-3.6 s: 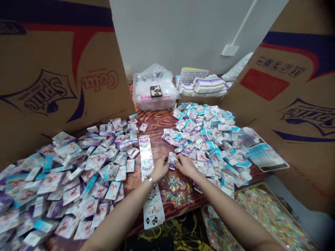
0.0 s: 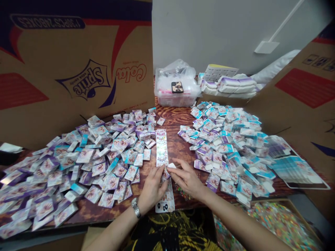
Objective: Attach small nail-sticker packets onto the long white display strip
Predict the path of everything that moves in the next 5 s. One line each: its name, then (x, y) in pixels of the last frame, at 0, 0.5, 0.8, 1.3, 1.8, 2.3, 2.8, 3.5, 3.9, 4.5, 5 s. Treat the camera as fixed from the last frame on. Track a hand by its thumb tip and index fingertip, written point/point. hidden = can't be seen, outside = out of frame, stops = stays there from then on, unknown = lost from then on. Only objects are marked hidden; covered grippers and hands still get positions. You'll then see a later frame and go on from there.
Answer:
white sticker strip: (162, 160) (162, 160) (162, 160) (162, 160) (162, 160) (162, 160) (162, 170) (160, 178) (157, 175) (164, 173) hidden
left hand: (165, 180)/(167, 165) (165, 180)/(169, 163) (166, 181)/(171, 166) (163, 180)/(168, 168) (163, 179)/(164, 162) (141, 154)/(137, 140) (163, 185)/(164, 174) (167, 185)/(171, 182) (165, 193)/(165, 181) (165, 176)/(161, 163) (166, 180)/(166, 174)
right hand: (173, 176)/(167, 170) (173, 175)/(169, 172) (175, 170)/(170, 169) (169, 172)/(165, 169) (169, 173)/(162, 168) (166, 166)/(164, 152) (161, 166)/(159, 159) (171, 167)/(166, 165) (165, 189)/(158, 182) (165, 176)/(165, 176) (180, 135)/(181, 138)

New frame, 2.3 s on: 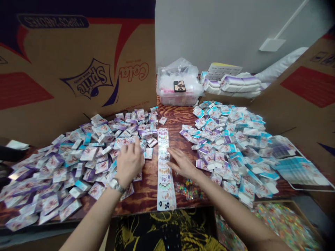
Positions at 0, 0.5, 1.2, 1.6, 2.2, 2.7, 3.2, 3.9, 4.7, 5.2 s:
white sticker strip: (165, 168) (165, 169) (165, 176) (162, 173) (165, 173) hidden hidden (177, 172) (163, 172) hidden
small purple and white box: hidden hidden hidden hidden hidden (181, 140) (182, 156) (156, 159) (152, 171) (157, 177)
small blue and white box: hidden hidden hidden hidden hidden (182, 133) (177, 157) stops
left hand: (143, 152)/(139, 138) (165, 183)/(166, 173) (169, 183)/(173, 181) (167, 191)/(167, 179) (167, 174)/(163, 162) (168, 178)/(168, 173) (186, 162)/(190, 160) (163, 161)/(156, 151) (157, 168)/(156, 162) (164, 184)/(162, 171)
right hand: (168, 164)/(166, 151) (163, 165)/(160, 158) (173, 166)/(168, 164) (167, 187)/(160, 180) (167, 175)/(167, 175) (182, 135)/(183, 137) (192, 145)/(190, 147) (179, 172)/(180, 170) (168, 175)/(165, 173) (168, 178)/(164, 180)

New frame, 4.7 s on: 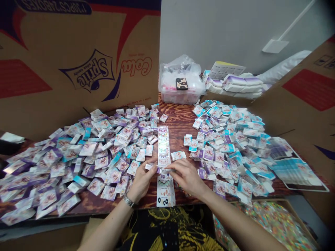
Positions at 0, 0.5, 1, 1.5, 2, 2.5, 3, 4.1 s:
small purple and white box: (153, 168) (158, 175) (162, 174) (164, 174) (167, 172) (165, 173) (164, 169) (163, 170)
left hand: (158, 166)/(157, 159) (165, 181)/(163, 168) (161, 177)/(162, 166) (161, 177)/(165, 165) (163, 180)/(171, 169) (163, 178)/(167, 168) (162, 177)/(162, 161) (164, 175)/(160, 159)
right hand: (169, 172)/(166, 170) (169, 176)/(165, 177) (167, 172)/(168, 168) (167, 173)/(167, 172) (167, 176)/(165, 166) stops

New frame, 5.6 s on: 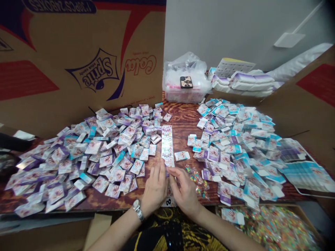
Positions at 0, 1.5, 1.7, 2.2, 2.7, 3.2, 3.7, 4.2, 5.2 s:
small blue and white box: (182, 155) (182, 155) (182, 155) (182, 155) (182, 155) (184, 156) (182, 147) (167, 166) (166, 169)
white sticker strip: (168, 158) (166, 165) (166, 184) (167, 175) (170, 176) (192, 160) (188, 169) (185, 162) (170, 164)
left hand: (165, 176)/(163, 160) (158, 168)/(171, 174) (162, 164)/(169, 166) (172, 176)/(175, 176) (169, 171)/(174, 173) (183, 163)/(182, 156) (180, 153)/(182, 141) (167, 169)/(170, 158) (162, 174)/(167, 160)
right hand: (173, 178)/(169, 170) (175, 172)/(165, 170) (180, 199)/(166, 201) (176, 174)/(167, 168) (173, 179)/(169, 179) (196, 162)/(194, 164) (189, 168)/(190, 167) (184, 163)/(184, 160) (178, 167)/(172, 166)

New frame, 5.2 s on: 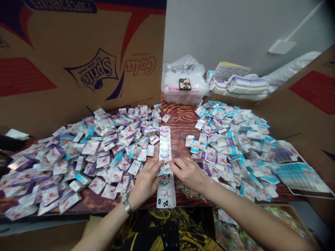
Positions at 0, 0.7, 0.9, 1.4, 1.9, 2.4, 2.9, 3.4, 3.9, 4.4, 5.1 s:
white sticker strip: (165, 156) (165, 156) (165, 156) (165, 156) (165, 156) (165, 156) (165, 156) (165, 156) (165, 156) (165, 156) (166, 166)
left hand: (160, 175)/(165, 161) (161, 174)/(168, 159) (159, 173)/(166, 157) (158, 174)/(165, 158) (162, 175)/(167, 163) (161, 174)/(164, 160) (160, 173)/(165, 159) (161, 173)/(163, 158) (159, 172)/(160, 156) (115, 127)/(106, 110) (168, 192)/(170, 179)
right hand: (176, 168)/(170, 167) (169, 166)/(167, 162) (167, 166)/(168, 162) (165, 167)/(168, 164) (170, 170)/(167, 169) (169, 167)/(166, 165) (166, 166)/(163, 162) (169, 167)/(162, 161) (165, 175)/(159, 163) (169, 155)/(166, 144) (164, 165)/(161, 152)

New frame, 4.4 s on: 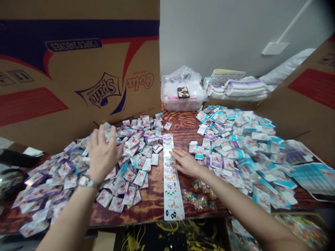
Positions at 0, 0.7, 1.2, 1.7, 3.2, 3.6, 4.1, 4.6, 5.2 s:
white sticker strip: (171, 176) (171, 176) (165, 171) (167, 184) (171, 175) (198, 162) (201, 187) (193, 173) (186, 178)
small blue and white box: (193, 147) (193, 147) (193, 147) (193, 147) (193, 147) (193, 147) (191, 145) (167, 165) (164, 185)
left hand: (119, 139)/(111, 125) (174, 203)/(176, 189) (157, 174)/(171, 179) (158, 174)/(170, 172) (172, 180)/(172, 175) (193, 153)/(192, 150) (189, 148)/(189, 139) (171, 169)/(170, 161) (167, 185)/(163, 167)
right hand: (173, 164)/(169, 153) (169, 174)/(164, 161) (175, 180)/(166, 175) (175, 177)/(169, 173) (171, 175)/(169, 170) (202, 164)/(200, 167) (204, 187)/(203, 190) (195, 174)/(195, 176) (185, 178)/(189, 179)

